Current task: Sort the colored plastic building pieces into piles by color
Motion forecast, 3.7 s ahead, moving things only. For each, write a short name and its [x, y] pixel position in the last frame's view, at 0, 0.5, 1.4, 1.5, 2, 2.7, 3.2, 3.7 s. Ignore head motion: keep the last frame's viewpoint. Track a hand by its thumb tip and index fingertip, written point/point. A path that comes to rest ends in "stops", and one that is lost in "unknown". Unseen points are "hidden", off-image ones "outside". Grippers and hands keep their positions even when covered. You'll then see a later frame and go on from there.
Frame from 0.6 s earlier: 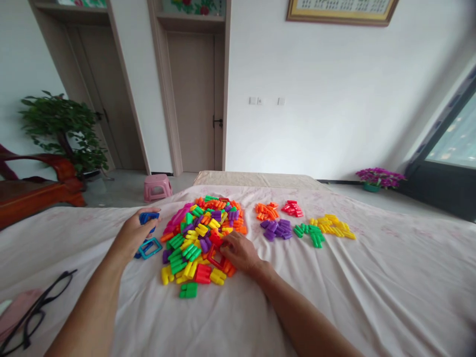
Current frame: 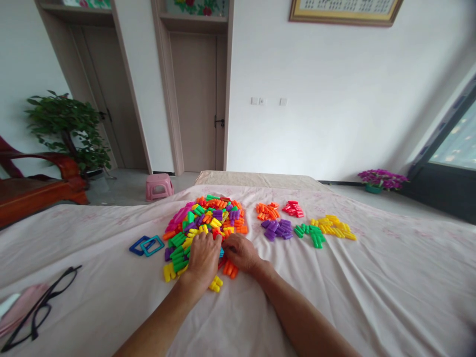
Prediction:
teal square frame tile: [173, 222] [169, 221] [152, 234] [150, 236] [150, 237] [150, 240] stops
red square frame tile: [196, 248] [171, 239] [160, 245] stops
right hand: [228, 252]/[221, 254] [228, 246]/[223, 246] [234, 237]/[233, 240] [234, 238]/[233, 240] [235, 239]/[232, 240] [234, 239]/[231, 240] [229, 253]/[229, 250] [235, 272]/[230, 255]

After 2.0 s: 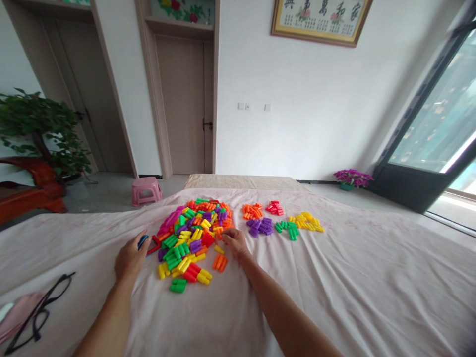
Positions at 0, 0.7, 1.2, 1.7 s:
right hand: [223, 237]/[221, 237] [222, 237]/[220, 238] [218, 248]/[218, 247] [223, 265]/[219, 250]

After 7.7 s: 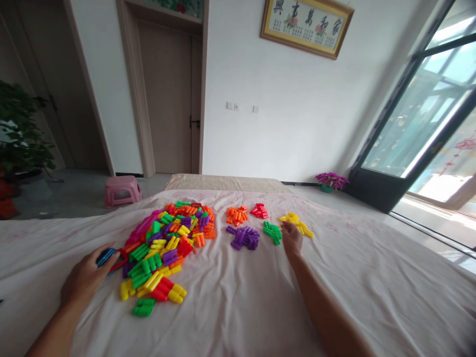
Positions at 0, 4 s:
red building block: [162, 290] [260, 211]
right hand: [283, 227]/[282, 222] [262, 213]/[262, 211]

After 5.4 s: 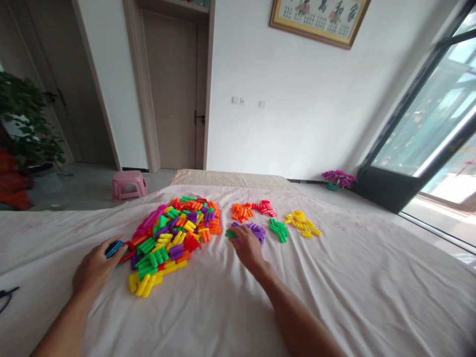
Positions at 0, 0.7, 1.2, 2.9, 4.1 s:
right hand: [231, 238]/[228, 232] [246, 232]/[239, 227] [146, 299]/[136, 292] [242, 236]/[233, 234] [202, 245]/[201, 251]

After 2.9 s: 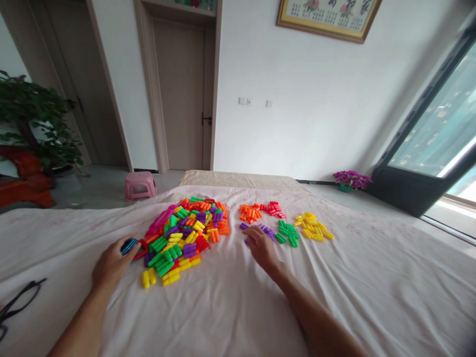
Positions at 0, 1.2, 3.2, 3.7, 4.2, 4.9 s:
yellow building block: hidden hidden [197, 253] [197, 253] [204, 257] [242, 227]
right hand: [251, 237]/[242, 235] [211, 245]/[211, 251] [282, 231]/[286, 224] [268, 224]/[265, 221] [204, 258]/[202, 253] [244, 225]/[243, 224]

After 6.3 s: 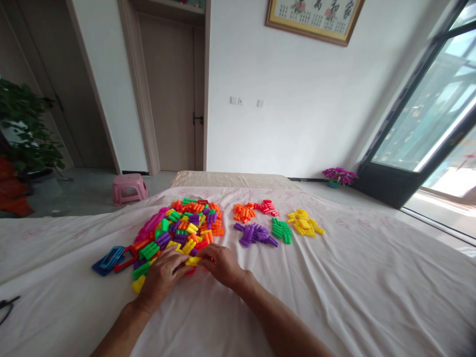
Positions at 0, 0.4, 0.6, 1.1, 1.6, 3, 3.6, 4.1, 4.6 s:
yellow building block: [193, 261] [272, 214] [291, 218] hidden hidden hidden hidden hidden hidden
orange building block: [209, 262] [209, 262] [209, 262] [209, 262] [210, 261] [228, 214] stops
left hand: [188, 262]/[190, 259] [117, 244]/[112, 240] [114, 246]/[103, 247] [117, 245]/[116, 246] stops
right hand: [198, 261]/[195, 259] [273, 217]/[273, 217] [290, 220]/[289, 222] [263, 218]/[263, 216] [206, 272]/[204, 257] [239, 231]/[238, 231] [205, 251]/[203, 243] unknown

